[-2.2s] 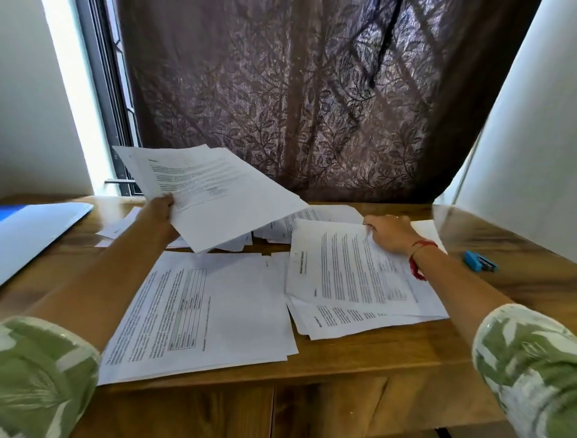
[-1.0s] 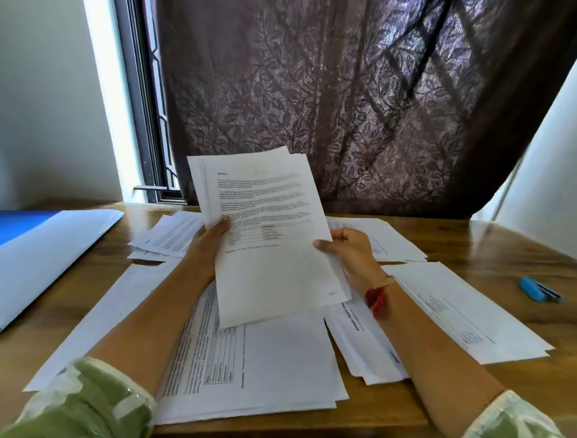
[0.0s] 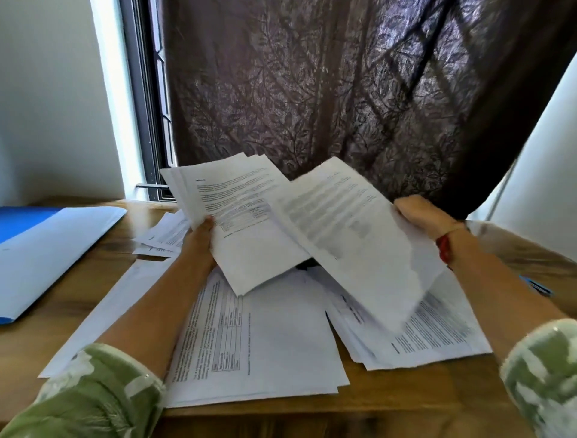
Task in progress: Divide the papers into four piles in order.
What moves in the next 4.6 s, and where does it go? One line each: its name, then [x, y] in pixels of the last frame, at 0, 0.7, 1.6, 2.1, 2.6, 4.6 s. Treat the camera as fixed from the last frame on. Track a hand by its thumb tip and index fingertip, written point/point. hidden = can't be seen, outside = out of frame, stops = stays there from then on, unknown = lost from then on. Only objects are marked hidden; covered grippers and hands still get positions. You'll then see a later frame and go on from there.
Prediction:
sheaf of printed papers: [236, 217] [206, 191] [212, 207] [246, 215] [199, 199] [150, 199]
printed paper sheet: [361, 239] [392, 309] [332, 289] stops
printed paper sheet: hidden hidden [285, 214] [356, 186] [374, 188] [246, 241]
left hand: [215, 217]/[212, 217] [178, 204]/[176, 204] [222, 208]/[227, 205] [209, 209]/[211, 207] [171, 215]/[172, 215] [111, 206]/[114, 205]
right hand: [400, 206]/[396, 215] [382, 247]/[381, 261] [325, 212]/[327, 223] [376, 230]/[375, 223] [378, 228]/[378, 228] [243, 152]/[230, 180]

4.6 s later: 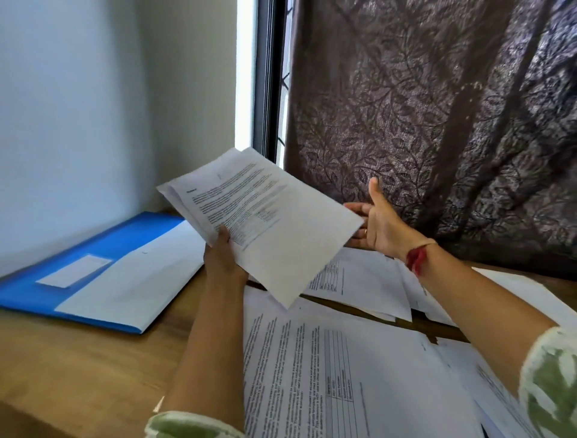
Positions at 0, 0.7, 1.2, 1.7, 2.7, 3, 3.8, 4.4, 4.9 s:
sheaf of printed papers: [261, 221] [230, 205] [229, 215] [216, 220] [256, 221] [223, 206] [202, 226] [221, 217] [286, 211]
printed paper sheet: hidden [288, 212] [362, 223] [365, 266] [336, 287] [336, 287] hidden hidden hidden
printed paper sheet: hidden hidden hidden hidden hidden [269, 218] [355, 271] [330, 287] [330, 287]
left hand: [228, 226]/[230, 224] [235, 223]/[232, 219] [205, 240]/[215, 240] [199, 244]/[213, 243] [226, 233]/[224, 232] [231, 226]/[229, 223] [215, 252]/[220, 260] [212, 240]/[216, 246] [257, 215]/[260, 213]
right hand: [365, 182]/[342, 209] [359, 221]/[363, 222] [403, 235]/[410, 236] [412, 251]/[421, 246] [341, 194]/[348, 201] [317, 242]/[325, 235] [419, 250]/[418, 246] [384, 237]/[395, 225] [330, 242]/[337, 232]

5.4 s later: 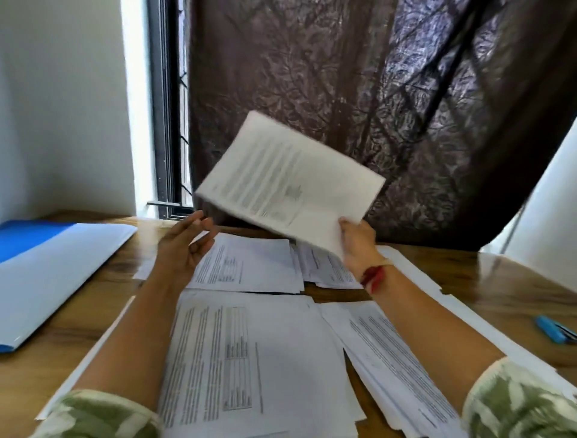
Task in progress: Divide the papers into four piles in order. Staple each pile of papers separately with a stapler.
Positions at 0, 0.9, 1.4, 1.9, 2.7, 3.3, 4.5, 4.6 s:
sheaf of printed papers: [293, 183] [363, 292] [402, 339] [415, 355] [422, 351] [435, 339] stops
stack of printed papers: [234, 361] [234, 361] [234, 361] [234, 361] [234, 361] [234, 361] [209, 379] [213, 394]
left hand: [199, 223]/[203, 216] [217, 223]/[237, 229] [273, 268]/[274, 271] [299, 282]/[302, 276] [345, 340]/[342, 298] [267, 354]/[257, 307] outside/[143, 400] outside/[145, 388]
right hand: [340, 219]/[341, 214] [429, 287]/[429, 290] [461, 306]/[471, 318] [451, 327]/[467, 332] [401, 307]/[427, 298] [366, 280]/[368, 283] [241, 315]/[242, 313] [241, 307]/[241, 310]

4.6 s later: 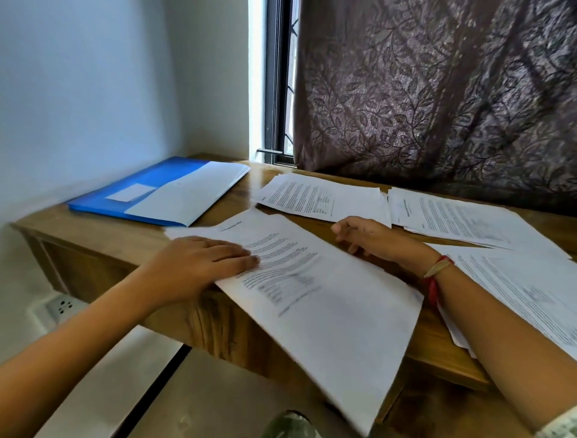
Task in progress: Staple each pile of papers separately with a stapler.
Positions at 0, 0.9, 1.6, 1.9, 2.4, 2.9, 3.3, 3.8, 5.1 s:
stack of printed papers: [302, 289] [364, 199] [342, 210] [349, 189] [362, 158] [369, 154] [361, 170] [364, 170] [344, 260]
left hand: [231, 291]/[262, 257] [342, 105]/[327, 58] [309, 180]/[312, 167] [307, 168]/[310, 151] [314, 142]/[312, 120] [314, 157]/[317, 135] [313, 175]/[321, 154] [313, 173]/[317, 159] [320, 211]/[321, 193]
right hand: [331, 224]/[329, 232] [373, 195]/[366, 182] [376, 209]/[392, 190] [399, 192]/[409, 167] [396, 174]/[425, 144] [410, 182]/[422, 154] [393, 197]/[406, 171] [388, 209]/[402, 178] [406, 198]/[417, 206]

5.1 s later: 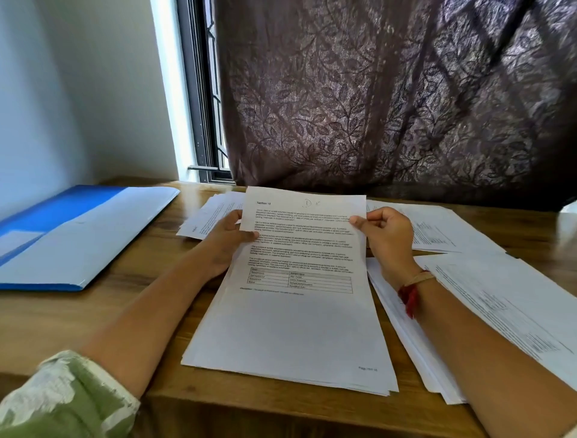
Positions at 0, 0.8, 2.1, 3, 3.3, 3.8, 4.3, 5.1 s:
stack of printed papers: [298, 284] [298, 277] [292, 283] [293, 269] [294, 269] [285, 274] [289, 276] [272, 259]
left hand: [261, 238]/[261, 217] [258, 228]/[242, 205] [254, 231]/[257, 224] [249, 219]/[257, 208] [252, 219]/[260, 210] [250, 216]/[253, 219] [254, 217]/[256, 215] [221, 230]/[226, 215]
right hand: [352, 214]/[364, 221] [349, 211]/[362, 213] [346, 214]/[358, 211] [370, 199]/[363, 203] [371, 202]/[362, 199] [379, 190]/[351, 196] [361, 213]/[361, 213] [360, 204]/[358, 209]

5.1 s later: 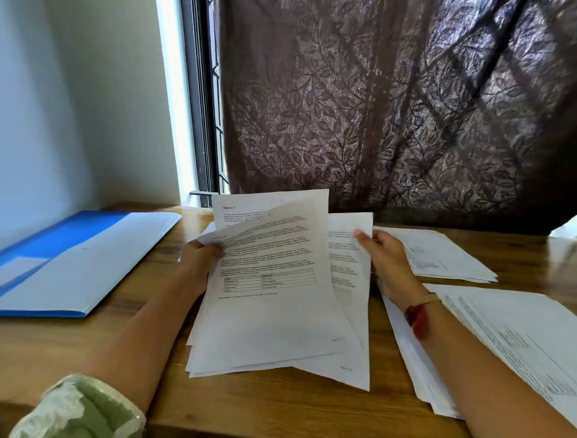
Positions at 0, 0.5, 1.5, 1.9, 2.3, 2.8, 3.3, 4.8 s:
stack of printed papers: [270, 284] [260, 281] [256, 294] [255, 299] [257, 296] [264, 287] [267, 286] [277, 296]
printed paper sheet: [349, 294] [345, 258] [377, 219] [389, 205] [324, 222] [299, 210] hidden hidden
left hand: [221, 257]/[226, 241] [209, 258]/[217, 241] unknown
right hand: [355, 232]/[352, 236] [354, 250]/[352, 243] unknown

